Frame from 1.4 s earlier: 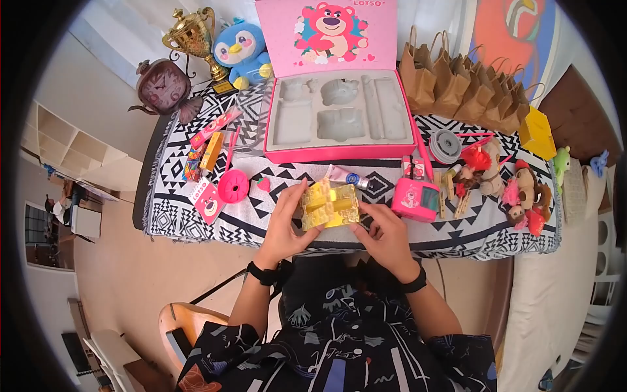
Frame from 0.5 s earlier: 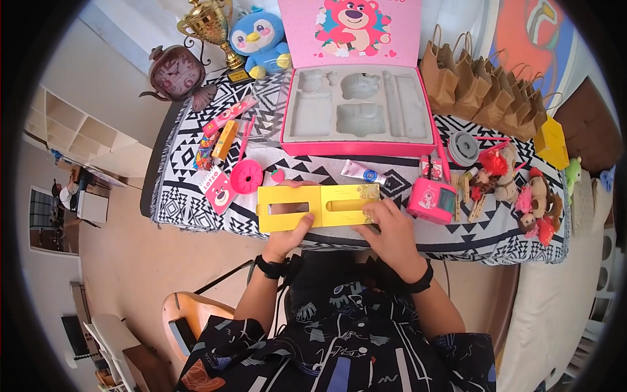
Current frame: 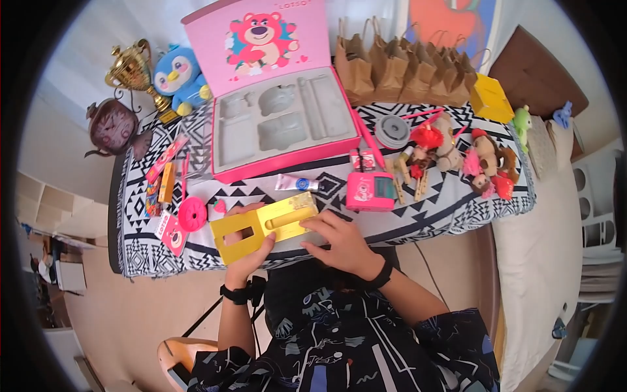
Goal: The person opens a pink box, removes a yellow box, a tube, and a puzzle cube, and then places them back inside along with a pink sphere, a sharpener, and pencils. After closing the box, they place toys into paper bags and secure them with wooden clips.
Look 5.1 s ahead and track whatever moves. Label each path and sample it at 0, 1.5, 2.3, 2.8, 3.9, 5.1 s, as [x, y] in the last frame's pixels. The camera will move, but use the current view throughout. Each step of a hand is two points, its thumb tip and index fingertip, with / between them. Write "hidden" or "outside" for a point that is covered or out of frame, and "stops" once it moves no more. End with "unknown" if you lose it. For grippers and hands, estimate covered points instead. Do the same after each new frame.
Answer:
small yellow perfume vial with white cap: [403, 159] hidden [398, 141] [296, 226] [291, 224] [278, 221]
left hand: [274, 236]/[252, 212] [285, 236]/[260, 209] [285, 241]/[261, 211] stops
right hand: [306, 244]/[305, 224] [402, 172]/[393, 163] [408, 149]/[406, 133] [313, 238]/[316, 227] [305, 236]/[292, 220] [280, 233]/[267, 222]

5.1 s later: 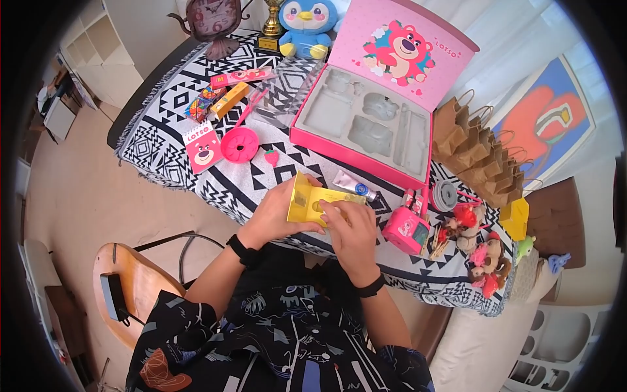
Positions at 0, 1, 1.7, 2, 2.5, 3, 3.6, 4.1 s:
yellow perfume box: [321, 205] [330, 204] [329, 209] [328, 208] [323, 208] [323, 221] [285, 82] [301, 84]
left hand: [323, 232]/[317, 187] [324, 231]/[314, 165] [320, 232]/[328, 192] [317, 229]/[321, 184] [314, 228]/[301, 177] [321, 248]/[332, 194] [268, 110]/[288, 61] [278, 103]/[309, 55]
right hand: [327, 220]/[325, 204] [347, 220]/[362, 199] [360, 226]/[353, 218] [358, 226]/[355, 219] [340, 226]/[351, 210] [336, 235]/[336, 228] [342, 234]/[343, 231] [344, 234]/[344, 231]

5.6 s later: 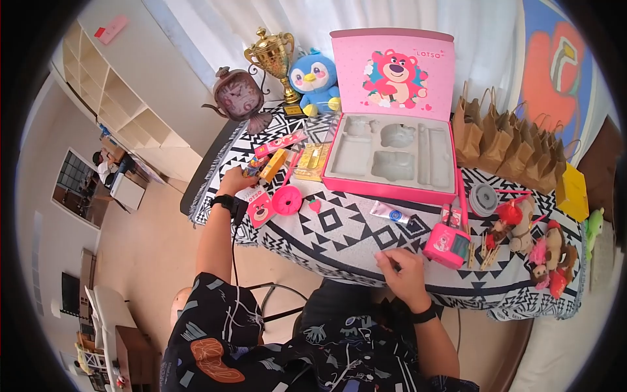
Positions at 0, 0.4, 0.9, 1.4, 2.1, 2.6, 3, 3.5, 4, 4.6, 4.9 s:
colorful folding puzzle cube: [254, 168] [243, 164] [361, 232] [385, 238] [380, 237] [368, 232] [368, 231] [365, 236] [367, 236] [368, 235] [367, 243]
left hand: [257, 182]/[244, 179] [235, 177]/[238, 182] [352, 250]/[352, 221] [373, 259]/[371, 223] [363, 247]/[359, 218] [352, 234]/[344, 209] [351, 231]/[347, 209] [330, 219]/[349, 214] [344, 230]/[365, 230] [347, 226]/[365, 226] [352, 229]/[369, 228]
right hand: [378, 256]/[382, 258] [379, 256]/[381, 258] [402, 248]/[405, 222] [386, 251]/[397, 231] [381, 257]/[402, 227] [379, 254]/[395, 225] [375, 255]/[393, 231] [375, 260]/[391, 235] [375, 262]/[391, 233] [379, 256]/[395, 230] [370, 267]/[383, 233]

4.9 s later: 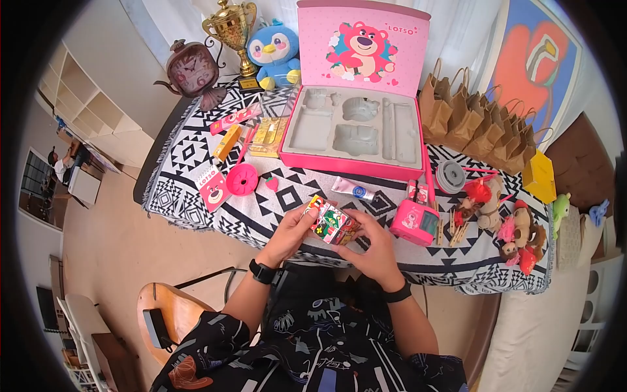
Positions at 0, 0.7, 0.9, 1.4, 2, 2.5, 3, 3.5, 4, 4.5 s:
colorful folding puzzle cube: [331, 222] [338, 216] [336, 217] [342, 219] [340, 222] [341, 219] [343, 221] [342, 222] [347, 221] [350, 223]
left hand: [315, 208]/[332, 206] [328, 229]/[325, 193] [326, 230]/[321, 188] [323, 225]/[325, 195] [330, 238]/[324, 199] [331, 235]/[322, 191] [329, 239]/[329, 194] [322, 242]/[327, 192] [312, 246]/[329, 200] [324, 242]/[334, 202]
right hand: [336, 247]/[348, 211] [340, 240]/[356, 209] [343, 240]/[357, 212] [349, 238]/[366, 207] [342, 245]/[364, 210] [348, 236]/[360, 211] [356, 234]/[365, 212] [363, 228]/[363, 214] [386, 216]/[369, 209] [369, 222]/[363, 220]

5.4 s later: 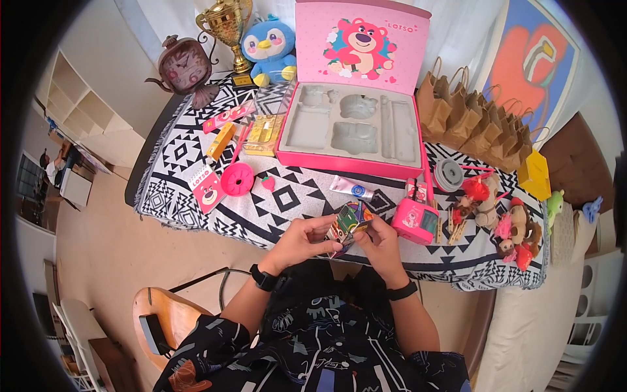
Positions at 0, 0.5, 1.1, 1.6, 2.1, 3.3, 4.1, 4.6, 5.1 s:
colorful folding puzzle cube: [350, 223] [350, 221] [338, 225] [338, 227] [336, 227] [333, 222] [337, 223] [352, 222] [352, 221]
left hand: [338, 249]/[344, 218] [340, 239]/[335, 202] [322, 212]/[320, 201] [318, 212]/[322, 207] [313, 206]/[319, 197] [326, 246]/[318, 185] [325, 259]/[329, 185] [346, 272]/[344, 192] [351, 258]/[342, 191]
right hand: [352, 233]/[353, 219] [352, 235]/[362, 204] [348, 229]/[350, 221] [355, 226]/[353, 218] [359, 224]/[356, 214] [332, 254]/[359, 197] [343, 258]/[361, 196] [349, 254]/[365, 197] [350, 254]/[366, 198]

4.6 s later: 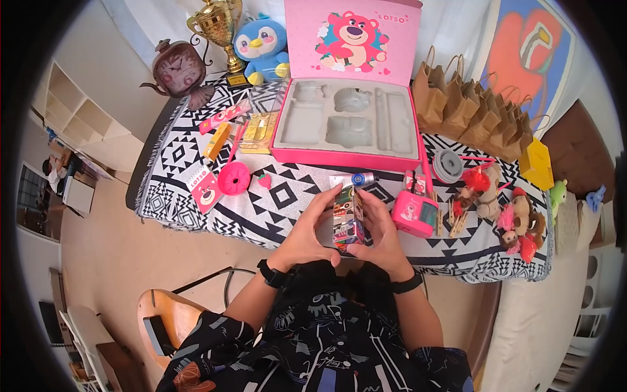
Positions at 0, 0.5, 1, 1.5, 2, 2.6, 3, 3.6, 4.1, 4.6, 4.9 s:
colorful folding puzzle cube: [348, 217] [348, 216] [343, 214] [330, 209] [326, 204] [330, 210] [334, 212] [242, 99] [276, 93] stops
left hand: [343, 268]/[340, 186] [349, 253]/[337, 186] [349, 248]/[334, 186] [324, 226]/[310, 197] [323, 223]/[310, 194] [313, 228]/[313, 203] [312, 231]/[316, 206] [245, 111]/[234, 114] [278, 93]/[258, 103] [266, 75]/[262, 79] [301, 192]/[291, 211]
right hand: [346, 250]/[361, 191] [347, 249]/[362, 192] [353, 242]/[354, 199] [371, 212]/[364, 194] [357, 217]/[360, 195] [356, 220]/[364, 192] [354, 224]/[362, 198] [359, 223]/[351, 216] [359, 224]/[349, 223] [357, 227]/[348, 226] [351, 227]/[346, 227]

